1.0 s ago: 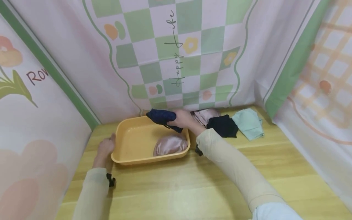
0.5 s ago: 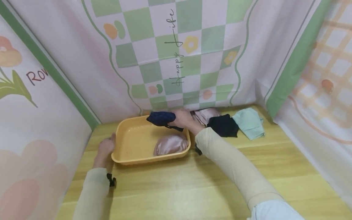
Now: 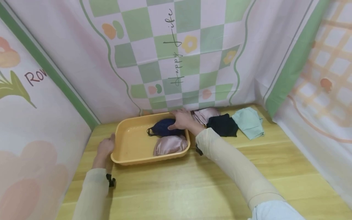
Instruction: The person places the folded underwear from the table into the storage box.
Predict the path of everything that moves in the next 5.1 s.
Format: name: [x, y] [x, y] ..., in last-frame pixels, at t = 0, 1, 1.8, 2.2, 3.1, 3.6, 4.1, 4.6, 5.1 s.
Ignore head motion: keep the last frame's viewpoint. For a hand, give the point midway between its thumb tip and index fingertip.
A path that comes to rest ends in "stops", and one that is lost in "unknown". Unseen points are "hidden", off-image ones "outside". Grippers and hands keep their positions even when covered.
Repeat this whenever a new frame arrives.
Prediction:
right hand: [176, 120] [182, 113] [189, 111] [193, 111] [203, 110] [210, 113] [210, 119] [208, 123] [207, 125]

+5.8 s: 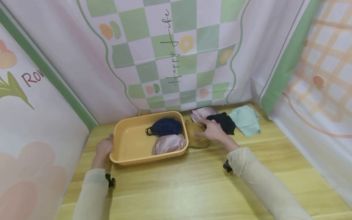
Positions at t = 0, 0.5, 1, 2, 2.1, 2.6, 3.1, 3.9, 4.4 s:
mustard yellow folded bra: [196, 134] [196, 134] [195, 133] [195, 128] [196, 128] [198, 124] [199, 121] [196, 118] [193, 115]
right hand: [203, 127] [201, 131] [201, 134] [205, 131] [205, 131] [207, 129] [207, 127] [203, 122] [199, 121]

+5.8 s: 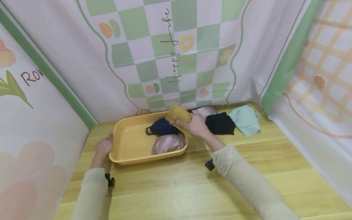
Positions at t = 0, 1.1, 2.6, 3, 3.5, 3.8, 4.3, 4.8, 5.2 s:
mustard yellow folded bra: [179, 116] [168, 120] [161, 126] [162, 132] [165, 139] stops
right hand: [187, 122] [176, 125] [171, 129] [173, 133] [173, 135] [174, 132] [176, 129] [181, 124] [184, 123]

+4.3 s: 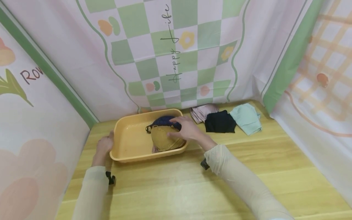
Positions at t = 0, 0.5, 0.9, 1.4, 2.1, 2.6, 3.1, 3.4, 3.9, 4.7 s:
right hand: [176, 127] [181, 123] [184, 121] [190, 118] [198, 115] [203, 114] [207, 113] [210, 112] [214, 111] [220, 113]

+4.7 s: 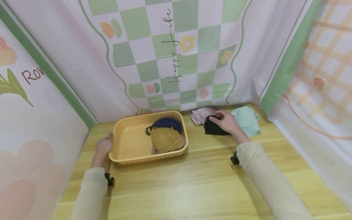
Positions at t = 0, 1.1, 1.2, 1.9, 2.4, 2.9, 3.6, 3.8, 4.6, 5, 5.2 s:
black folded underwear: [216, 126] [215, 122] [215, 122] [214, 122] [215, 120] [214, 117] [209, 115] [208, 114] [203, 110] [200, 109] [197, 109]
right hand: [220, 115] [225, 122] [225, 123] [226, 125] [226, 124] [224, 121] [219, 119] [218, 118] [211, 113] [206, 113] [204, 115]

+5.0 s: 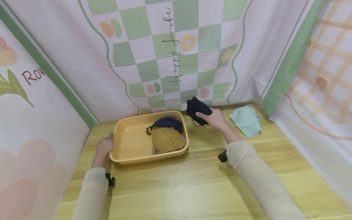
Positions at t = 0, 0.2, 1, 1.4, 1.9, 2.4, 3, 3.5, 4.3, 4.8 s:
black folded underwear: [199, 111] [196, 110] [186, 108] [182, 108] [177, 108] [172, 110] [166, 120] stops
right hand: [207, 112] [205, 115] [197, 112] [191, 111] [186, 111] [182, 112] [177, 117] [176, 119] [183, 114] [188, 113]

